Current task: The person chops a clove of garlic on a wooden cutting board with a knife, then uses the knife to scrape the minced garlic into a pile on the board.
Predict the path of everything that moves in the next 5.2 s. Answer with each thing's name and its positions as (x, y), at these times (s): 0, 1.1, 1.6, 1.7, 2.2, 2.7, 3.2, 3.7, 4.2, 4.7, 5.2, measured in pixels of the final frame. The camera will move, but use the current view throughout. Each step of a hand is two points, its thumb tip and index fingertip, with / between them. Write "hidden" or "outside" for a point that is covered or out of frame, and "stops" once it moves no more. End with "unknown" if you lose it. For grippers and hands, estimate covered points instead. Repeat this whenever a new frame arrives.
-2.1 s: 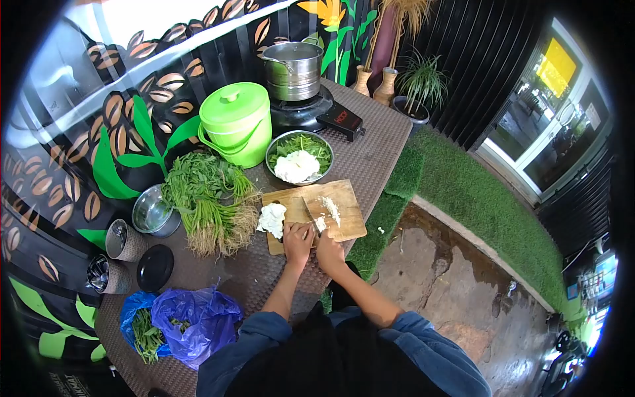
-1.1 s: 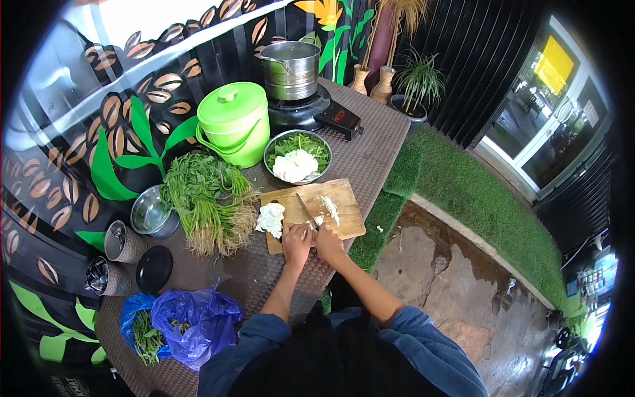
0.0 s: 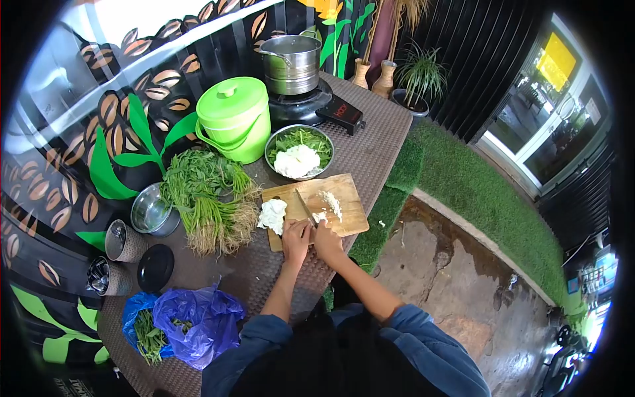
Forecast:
left hand: (309, 224)/(308, 220) (305, 223)/(305, 217) (305, 221)/(303, 215) (305, 223)/(304, 219) (306, 223)/(305, 220) (305, 223)/(304, 221) (305, 224)/(305, 222) (305, 225)/(305, 223) (304, 221)/(294, 220) stops

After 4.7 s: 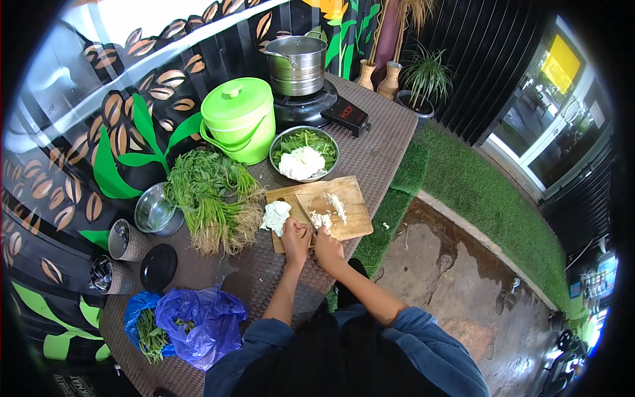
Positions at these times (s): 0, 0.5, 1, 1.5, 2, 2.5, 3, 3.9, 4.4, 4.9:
kitchen knife: (308, 214) (307, 212) (307, 215) (306, 213) (305, 214) (305, 213) (317, 212) (329, 212) stops
left hand: (308, 224)/(299, 224) (308, 226)/(299, 227) (308, 225)/(299, 224) (308, 226)/(299, 225) (305, 227)/(299, 223) (306, 227)/(299, 225) (310, 227)/(306, 227) (314, 225)/(313, 207) (312, 225)/(309, 214) (313, 230)/(319, 210)
right hand: (316, 232)/(324, 231) (314, 227)/(323, 225) (313, 232)/(322, 231) (313, 233)/(322, 230) (311, 233)/(321, 232) (310, 233)/(319, 231) (326, 224)/(330, 225) (337, 234)/(345, 231) stops

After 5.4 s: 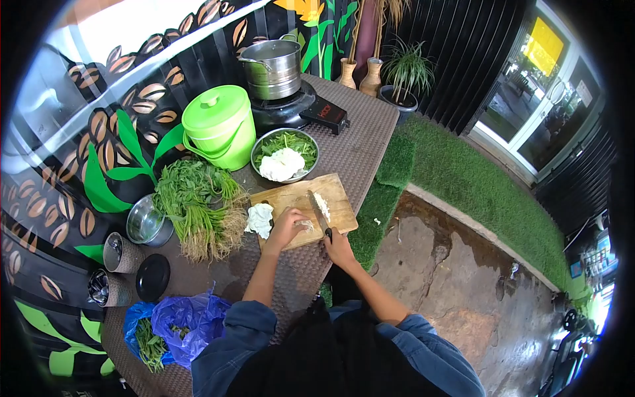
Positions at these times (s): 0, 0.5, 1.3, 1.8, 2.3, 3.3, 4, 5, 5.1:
right hand: (325, 233)/(332, 232) (323, 236)/(331, 232) (325, 231)/(335, 230) (323, 226)/(332, 225) (317, 223)/(326, 221) (317, 227)/(326, 223) (315, 230)/(322, 225) stops

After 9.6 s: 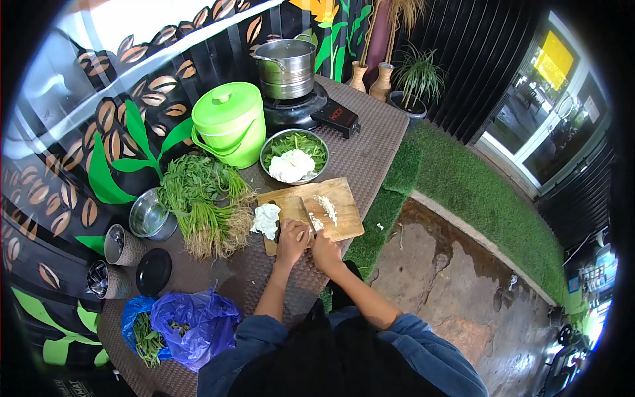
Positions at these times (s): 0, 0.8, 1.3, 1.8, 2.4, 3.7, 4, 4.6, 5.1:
left hand: (308, 228)/(307, 224) (306, 226)/(305, 224) (306, 226)/(306, 225) (306, 226)/(304, 223) (298, 233)/(300, 221) (304, 229)/(307, 223) (304, 227)/(306, 222) (303, 224)/(294, 219) (304, 225)/(294, 222)

